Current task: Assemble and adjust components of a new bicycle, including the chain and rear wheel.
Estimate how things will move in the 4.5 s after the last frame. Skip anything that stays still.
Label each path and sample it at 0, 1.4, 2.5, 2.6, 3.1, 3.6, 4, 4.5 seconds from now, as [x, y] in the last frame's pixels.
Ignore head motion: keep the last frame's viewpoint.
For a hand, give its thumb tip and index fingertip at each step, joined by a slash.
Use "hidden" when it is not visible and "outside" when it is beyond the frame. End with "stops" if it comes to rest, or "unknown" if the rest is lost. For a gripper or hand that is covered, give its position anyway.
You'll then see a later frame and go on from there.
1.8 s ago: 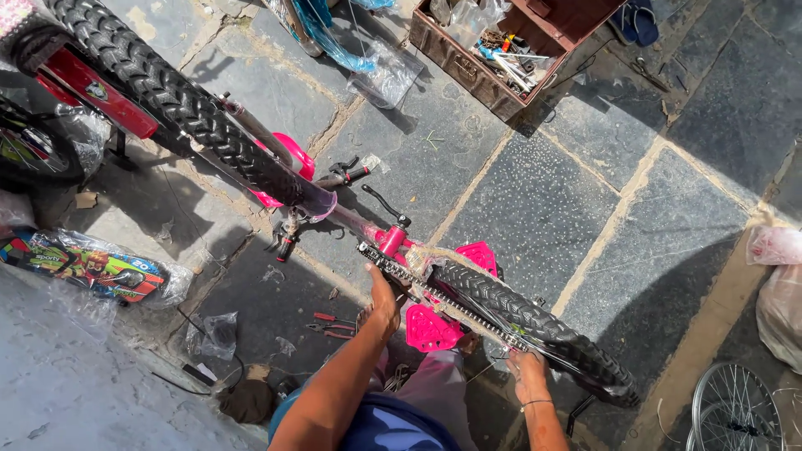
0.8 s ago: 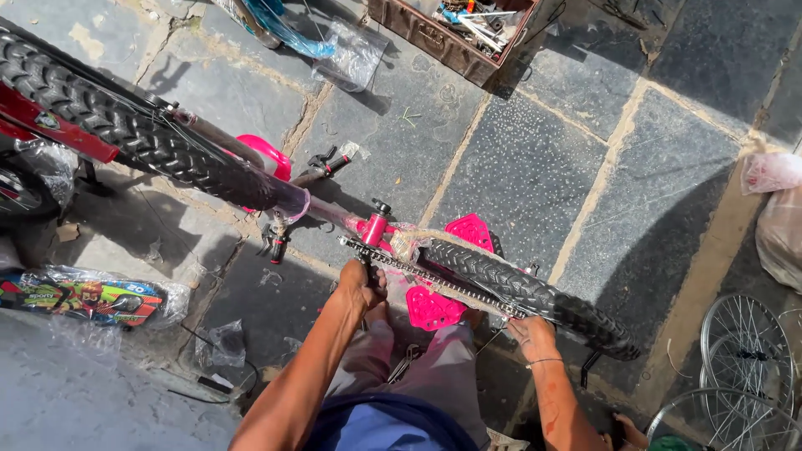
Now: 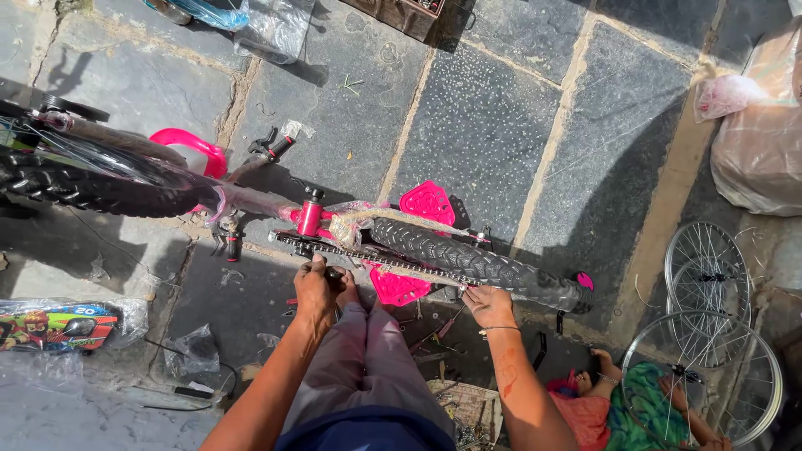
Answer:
pink children's bicycle: [309, 219] [296, 210] [301, 218] [300, 217] [302, 227] [307, 213] stops
left hand: [316, 254]/[326, 263] [300, 263]/[295, 260] [244, 255]/[249, 254] [238, 253]/[246, 253] [245, 246]/[248, 259] [439, 247]/[416, 216] [447, 243]/[420, 209] [436, 242]/[415, 207]
right hand: [483, 290]/[476, 288] [481, 273]/[464, 272] [485, 275]/[474, 269] [485, 271]/[474, 264] [487, 272]/[475, 267] [621, 254]/[599, 244] [638, 265]/[602, 254] [577, 296]/[554, 290]

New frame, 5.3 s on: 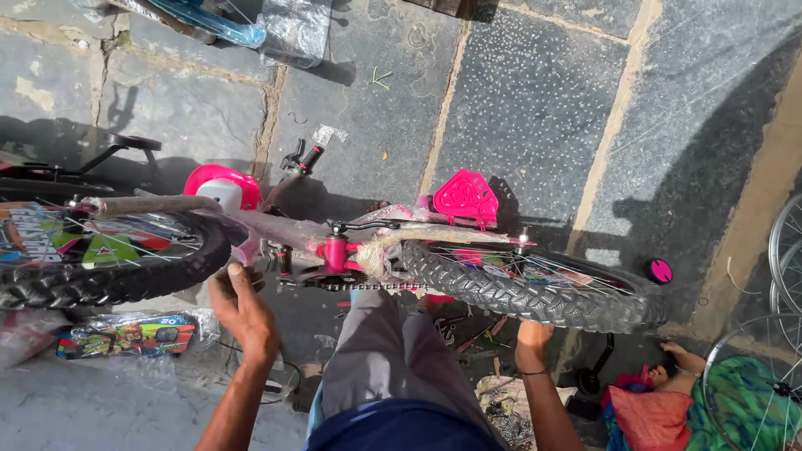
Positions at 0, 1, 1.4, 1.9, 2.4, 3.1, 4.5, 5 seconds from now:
pink children's bicycle: [335, 254] [322, 242] [307, 242] [321, 238] [322, 253] [361, 262] [351, 237] [349, 252]
left hand: [237, 267]/[247, 263] [308, 315]/[280, 278] [327, 306]/[284, 273] [373, 335]/[363, 319] [523, 220]/[508, 215] [530, 238]/[510, 234] [392, 249]/[397, 217] [387, 273]/[415, 235]
right hand: [526, 309]/[531, 299] [510, 294]/[509, 283] [496, 293]/[498, 284] [502, 301]/[502, 296] [513, 303]/[503, 295] [468, 326]/[480, 312] [494, 313]/[502, 313] [497, 314]/[499, 311]

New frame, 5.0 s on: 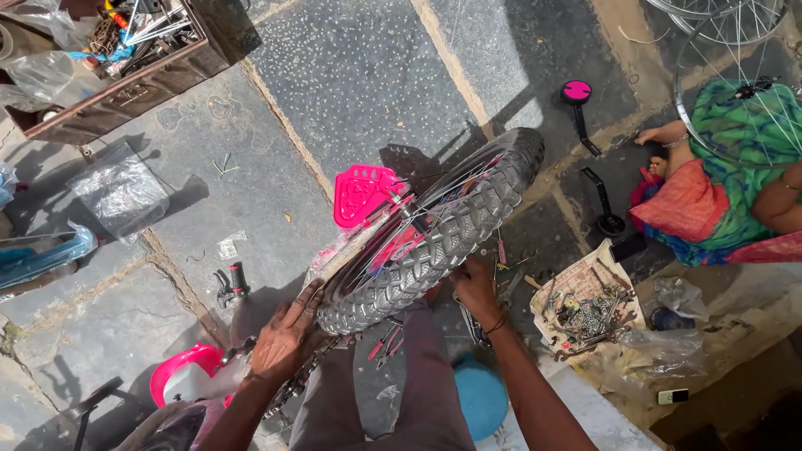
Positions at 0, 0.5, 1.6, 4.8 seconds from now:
pink children's bicycle: [286, 345] [297, 340] [314, 325] hidden
silver ring spanner: hidden [410, 352] [410, 352] [362, 372]
left hand: [326, 335]/[320, 288] [341, 326]/[332, 292] [328, 318]/[317, 299] unknown
right hand: [455, 269]/[456, 264] [459, 265]/[464, 245] [473, 266]/[486, 245] [371, 383]/[377, 379]

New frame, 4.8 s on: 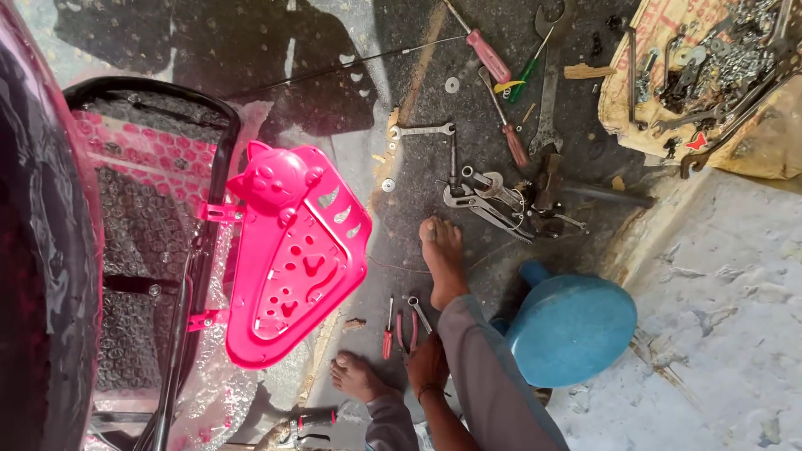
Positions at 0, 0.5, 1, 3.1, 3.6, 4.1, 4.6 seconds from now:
silver ring spanner: [422, 318] [348, 301] hidden outside hidden hidden hidden
right hand: [408, 344]/[418, 334] [353, 320]/[365, 310] unknown

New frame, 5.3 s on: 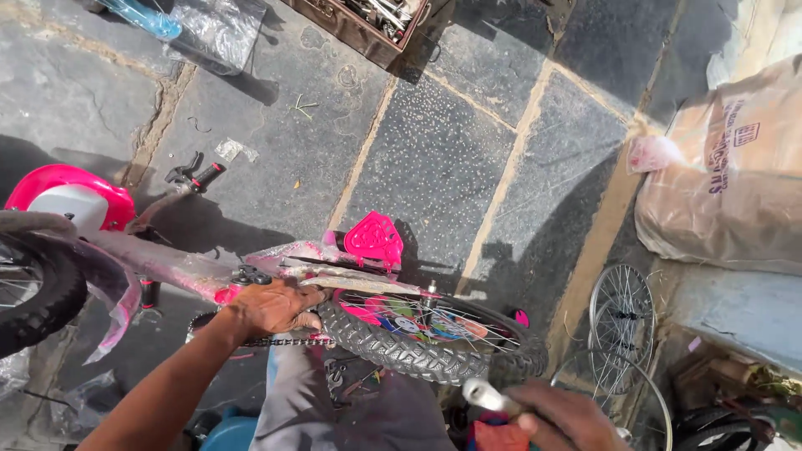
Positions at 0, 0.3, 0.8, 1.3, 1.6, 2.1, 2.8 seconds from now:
pink children's bicycle: [244, 288] [276, 305] [402, 368] [402, 368] [402, 368] [436, 361] [419, 303]
silver ring spanner: [501, 403] [454, 277] [448, 272] [494, 249] [496, 272] [529, 280] [460, 243]
left hand: [322, 326]/[327, 297] [343, 330]/[348, 292] [405, 424]/[386, 422] [454, 435]/[437, 436] [476, 407]/[450, 398] [567, 346]/[530, 326] [573, 324]/[522, 300]
right hand: [523, 366]/[509, 374] [449, 287]/[445, 278] [446, 282]/[465, 283] [491, 256]/[501, 254] [498, 277]/[504, 272] [554, 286]/[529, 272] [450, 239]/[457, 248]

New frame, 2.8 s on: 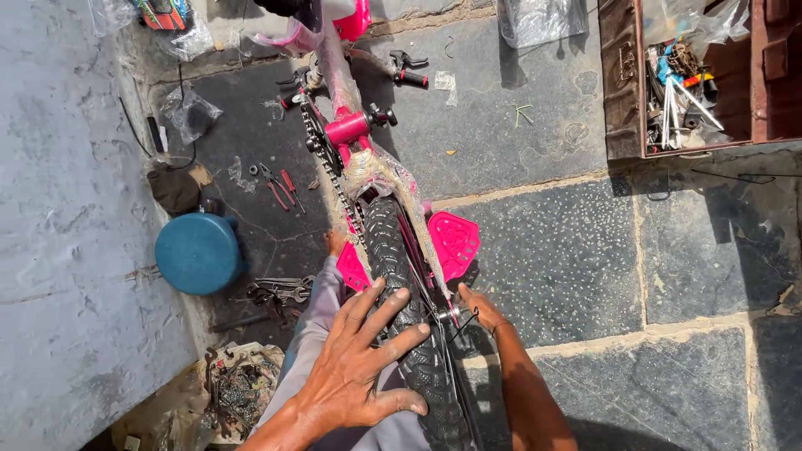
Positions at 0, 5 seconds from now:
silver ring spanner: [461, 298] [505, 418]
left hand: [424, 408]/[423, 327] [306, 131]/[310, 146]
right hand: [460, 283]/[454, 301] [485, 418]/[488, 423]

